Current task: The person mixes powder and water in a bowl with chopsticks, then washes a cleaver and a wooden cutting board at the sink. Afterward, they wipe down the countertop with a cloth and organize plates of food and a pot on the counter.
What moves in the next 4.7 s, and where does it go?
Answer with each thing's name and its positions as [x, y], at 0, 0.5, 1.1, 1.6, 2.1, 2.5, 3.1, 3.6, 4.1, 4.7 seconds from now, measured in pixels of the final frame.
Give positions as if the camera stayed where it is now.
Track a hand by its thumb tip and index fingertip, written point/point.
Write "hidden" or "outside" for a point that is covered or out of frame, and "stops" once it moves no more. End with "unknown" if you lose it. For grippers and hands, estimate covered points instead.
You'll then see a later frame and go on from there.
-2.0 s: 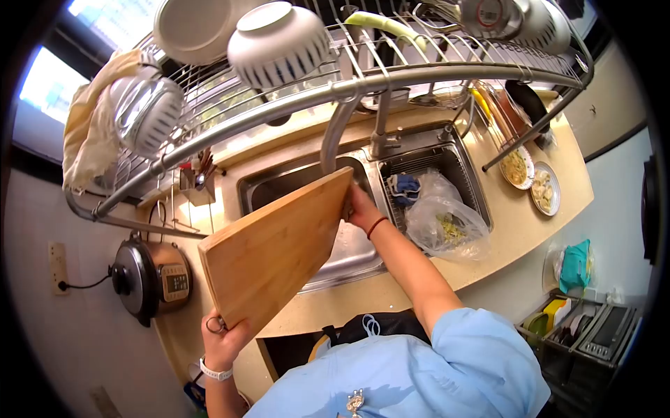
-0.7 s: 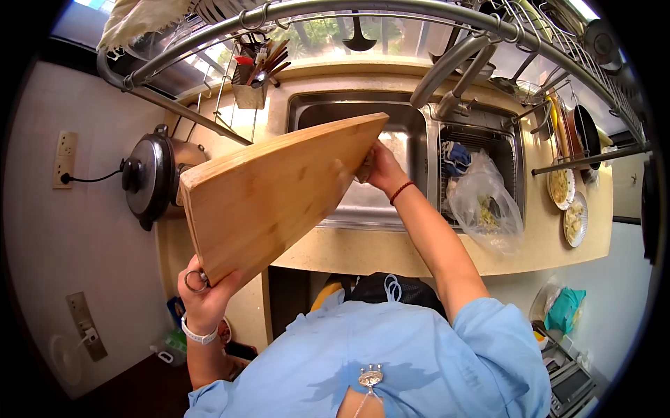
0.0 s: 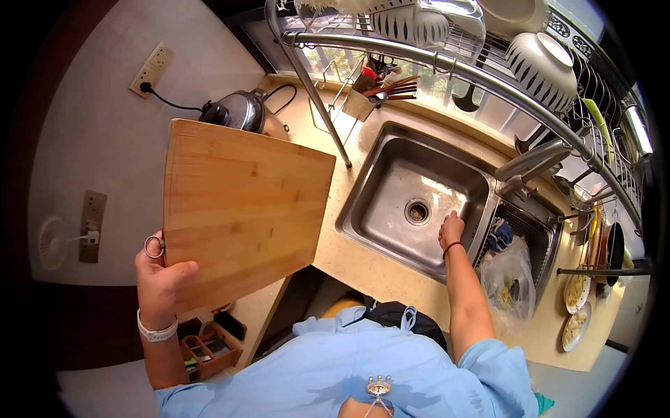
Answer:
wooden cutting board: [243, 207] [219, 98] [298, 73] [303, 77] [292, 77] [293, 82] stops
frayed beige dishcloth: hidden hidden hidden hidden [456, 212] [464, 204] [451, 203] [475, 199] [478, 196] [463, 203]
left hand: [195, 265]/[186, 231] [149, 116]/[151, 91] [265, 25]/[268, 21] [268, 30]/[269, 29] [260, 23]/[247, 21] [376, 166]/[381, 139] [454, 187]/[458, 186] [472, 187]/[476, 182] [475, 185]/[479, 178] [449, 193]/[447, 192]
right hand: [452, 210]/[445, 216] [443, 220]/[437, 225] [434, 229]/[432, 225] [460, 210]/[453, 218] [467, 200]/[455, 189] [480, 188]/[464, 176] [533, 191]/[535, 192] [540, 185]/[539, 188] [541, 184]/[541, 188] [478, 191]/[475, 188]

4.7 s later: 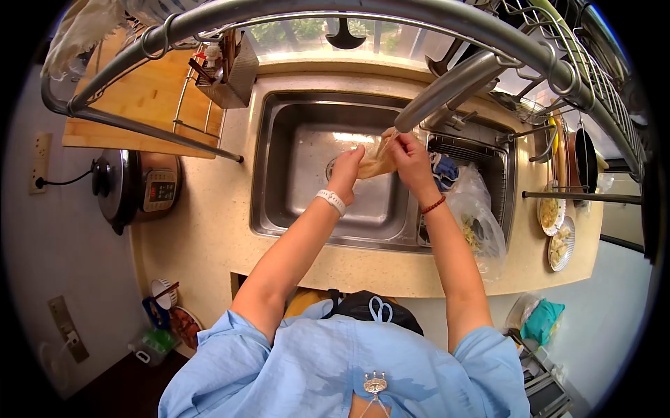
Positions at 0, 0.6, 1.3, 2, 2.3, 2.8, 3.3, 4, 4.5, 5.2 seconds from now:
frayed beige dishcloth: [378, 159] [379, 164] [378, 152] [377, 141] [393, 146] [351, 179] [338, 180] [319, 183] [325, 189] [332, 196]
left hand: [358, 151]/[358, 149] [370, 138]/[383, 140] [365, 142]/[384, 146] [381, 147]/[375, 152] [388, 170]/[385, 150] [364, 203]/[360, 195] [352, 190]/[349, 189] [341, 198]/[334, 199] [339, 210]/[336, 207] [332, 203]/[325, 204]
right hand: [389, 142]/[386, 139] [392, 145]/[385, 144] [374, 136]/[377, 134] [469, 112]/[472, 111] [405, 153]/[402, 144] [371, 191]/[367, 169] [364, 183]/[372, 183] [355, 204]/[335, 179] [346, 203]/[352, 206] [328, 231]/[332, 230]

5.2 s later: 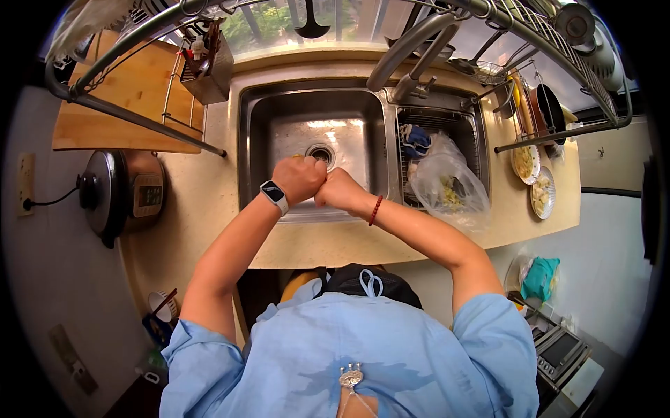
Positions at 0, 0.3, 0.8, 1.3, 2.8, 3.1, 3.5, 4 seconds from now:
frayed beige dishcloth: [317, 167] [318, 183] [311, 141] [324, 123] [177, 152] [139, 68] [185, 35] [173, 60]
left hand: [318, 174]/[312, 175] [312, 180]/[308, 172] [255, 139]/[256, 140] [311, 194]/[290, 156] [79, 240]/[63, 207] unknown
right hand: [318, 200]/[322, 199] [313, 206]/[315, 201] [339, 151]/[330, 144] [322, 113]/[308, 122] [169, 79]/[162, 69] unknown

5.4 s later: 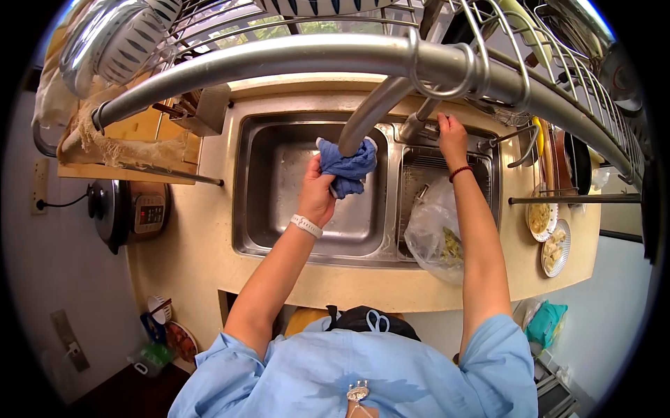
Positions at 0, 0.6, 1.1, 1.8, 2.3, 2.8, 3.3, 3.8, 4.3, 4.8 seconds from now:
blue cloth: [347, 164] [357, 169] [343, 177] [351, 176] [347, 176] [351, 188] [463, 141] [459, 164] [455, 118] hidden
left hand: [336, 172]/[331, 150] [340, 171]/[342, 154] [341, 166]/[343, 166] [336, 159]/[344, 157] [354, 166]/[355, 175] [366, 187]/[350, 187] [315, 214]/[312, 209] [313, 215]/[313, 211] [322, 197]/[322, 191] [379, 138]/[380, 131]
right hand: [438, 114]/[440, 121] [381, 148]/[371, 155] [342, 164]/[343, 171] [415, 144]/[430, 129] [356, 180]/[360, 178] [361, 182]/[346, 186] [455, 147]/[471, 136] [475, 141]/[476, 135] [457, 119]/[459, 115] [430, 118]/[423, 112]

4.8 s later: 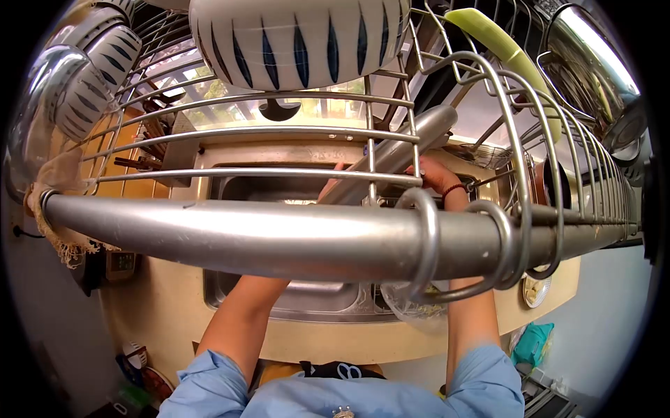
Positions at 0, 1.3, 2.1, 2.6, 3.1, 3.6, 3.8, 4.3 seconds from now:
blue cloth: hidden [218, 189] [356, 208] [267, 187] [217, 273] [334, 192] [356, 186] [349, 308]
left hand: [353, 194]/[354, 186] [206, 192]/[203, 184] [197, 311]/[177, 294] [194, 318]/[173, 302] [195, 317]/[175, 302] stops
right hand: [407, 169]/[399, 162] [361, 236]/[353, 230] [348, 203]/[366, 190] [257, 177]/[277, 171] [212, 288]/[214, 270] [342, 218]/[335, 199] [367, 215]/[360, 191] [347, 319]/[356, 312]

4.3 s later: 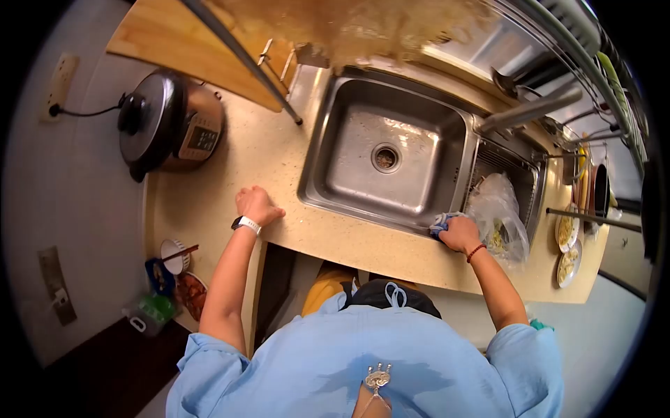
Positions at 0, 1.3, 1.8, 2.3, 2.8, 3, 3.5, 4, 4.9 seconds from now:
blue cloth: [444, 225] [328, 197] [245, 207] [250, 262] [198, 265] [205, 264] [261, 217] [231, 252] [389, 269]
left hand: [280, 211]/[259, 197] [265, 217]/[247, 203] [251, 286]/[244, 281] [239, 336]/[226, 337] [235, 345]/[226, 343] [233, 345]/[224, 343] [236, 340]/[228, 337] [238, 335]/[231, 331] [307, 291]/[305, 281]
right hand: [442, 234]/[447, 231] [323, 190]/[318, 180] [264, 226]/[253, 220] [250, 264]/[239, 253] [207, 276]/[193, 272] [215, 272]/[204, 271] [261, 224]/[247, 211] [246, 269]/[235, 263] [391, 270]/[392, 250]

